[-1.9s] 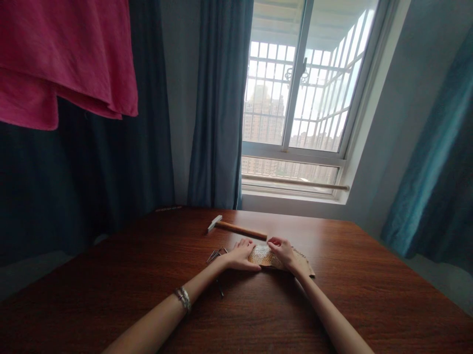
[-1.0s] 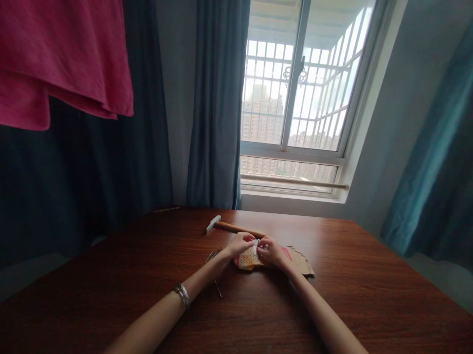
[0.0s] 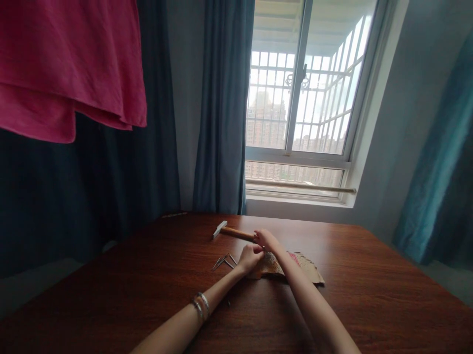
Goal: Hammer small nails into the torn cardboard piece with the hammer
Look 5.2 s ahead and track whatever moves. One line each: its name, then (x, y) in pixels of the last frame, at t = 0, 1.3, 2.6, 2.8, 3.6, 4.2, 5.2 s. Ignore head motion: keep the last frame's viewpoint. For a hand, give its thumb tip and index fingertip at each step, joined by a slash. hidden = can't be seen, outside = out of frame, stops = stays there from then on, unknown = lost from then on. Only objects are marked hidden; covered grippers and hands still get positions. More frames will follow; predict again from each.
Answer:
wooden-handled hammer: (242, 234) (305, 259) (296, 267) (297, 267) (293, 270) stops
right hand: (254, 239)/(254, 237) (304, 259)/(299, 262) (298, 268)/(293, 269) (297, 268)/(297, 274) (294, 271)/(291, 275) (293, 271)/(290, 275) (295, 270)/(294, 277)

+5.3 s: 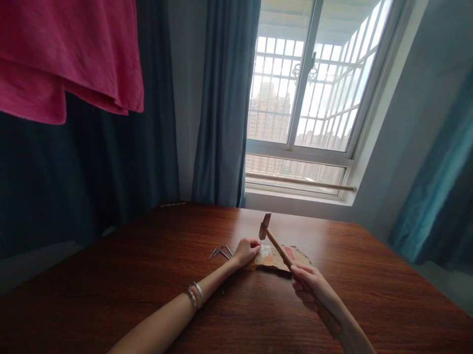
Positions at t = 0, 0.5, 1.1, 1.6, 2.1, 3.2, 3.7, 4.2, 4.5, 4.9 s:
wooden-handled hammer: (290, 265) (290, 266) (291, 266) (321, 260) (325, 265) (324, 267) stops
small metal nail: (213, 253) (213, 253) (213, 253) (213, 253) (213, 253) hidden hidden hidden (229, 237) (273, 256)
left hand: (260, 247)/(262, 249) (261, 247)/(262, 249) (261, 247)/(262, 249) (254, 243)/(260, 240) (264, 262)/(262, 243) (258, 254)/(257, 240) (215, 256)/(213, 249) unknown
right hand: (290, 266)/(289, 272) (290, 266)/(288, 270) (291, 265)/(289, 269) (318, 263)/(316, 255) (325, 269)/(323, 262) (326, 272)/(324, 266) (326, 274)/(325, 270) (330, 266)/(334, 257) (317, 259)/(313, 253) (285, 265)/(280, 260)

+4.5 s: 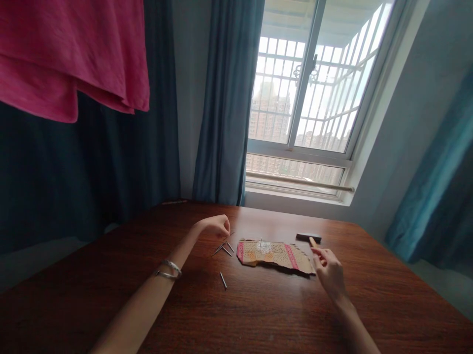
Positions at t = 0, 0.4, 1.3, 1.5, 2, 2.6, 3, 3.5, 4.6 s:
wooden-handled hammer: (321, 262) (321, 262) (321, 262) (321, 262) (321, 262) (321, 262) (321, 262) (321, 262) (300, 252)
small metal nail: (231, 233) (273, 251) (271, 237) (264, 240) (263, 243) stops
left hand: (229, 238)/(226, 238) (271, 255)/(270, 257) (260, 236)/(263, 234) (253, 235)/(257, 229) (256, 242)/(261, 235) (264, 244)/(264, 239) (264, 243)/(265, 242) stops
right hand: (315, 255)/(311, 249) (284, 260)/(280, 255) (272, 235)/(270, 238) (267, 236)/(265, 237) (266, 240)/(263, 240) (266, 243)/(263, 244) (266, 244)/(263, 247) (293, 246)/(290, 241) (297, 245)/(296, 252)

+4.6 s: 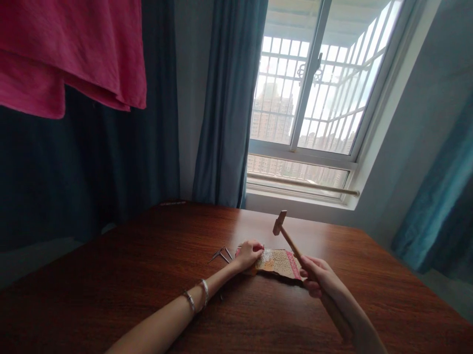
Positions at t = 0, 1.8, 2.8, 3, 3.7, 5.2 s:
wooden-handled hammer: (304, 264) hidden (294, 269) (294, 271) stops

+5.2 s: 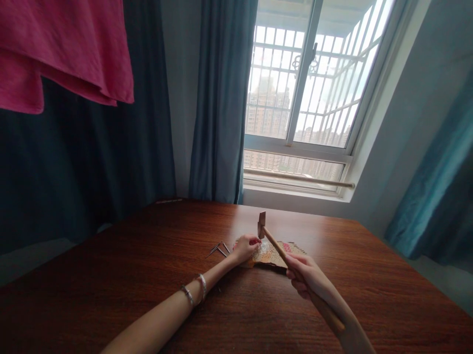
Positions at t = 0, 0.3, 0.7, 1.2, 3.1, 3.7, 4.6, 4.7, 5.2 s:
wooden-handled hammer: (288, 264) (289, 263) (289, 261) (288, 262) (289, 264) (289, 264) (320, 257) (323, 260) (322, 264)
right hand: (286, 254)/(284, 260) (286, 253)/(284, 260) (286, 253)/(284, 260) (285, 254)/(285, 262) (286, 254)/(284, 261) (286, 254)/(285, 262) (312, 255)/(311, 249) (317, 256)/(316, 251) (318, 261)/(317, 256)

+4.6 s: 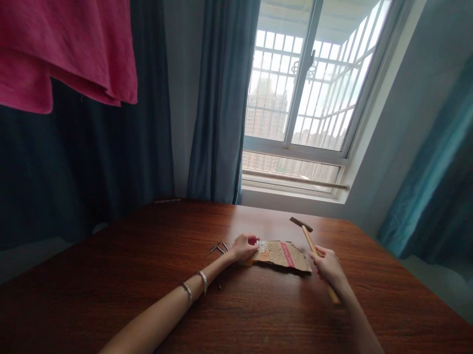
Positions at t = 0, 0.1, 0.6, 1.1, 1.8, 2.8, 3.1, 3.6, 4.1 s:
wooden-handled hammer: (316, 255) (319, 258) (319, 262) (315, 262) (316, 263) stops
small metal nail: (213, 249) (213, 249) (213, 249) (213, 249) (213, 249) (214, 245) (215, 244) (238, 229) (276, 253)
thin metal nail: hidden hidden hidden hidden hidden hidden hidden (210, 247) (199, 245)
right hand: (309, 253)/(308, 248) (313, 255)/(312, 250) (315, 259)/(314, 255) (312, 260)/(310, 257) (314, 263)/(312, 257) (315, 266)/(313, 263) (314, 266)/(313, 264) (306, 247)/(303, 244) (281, 253)/(276, 253)

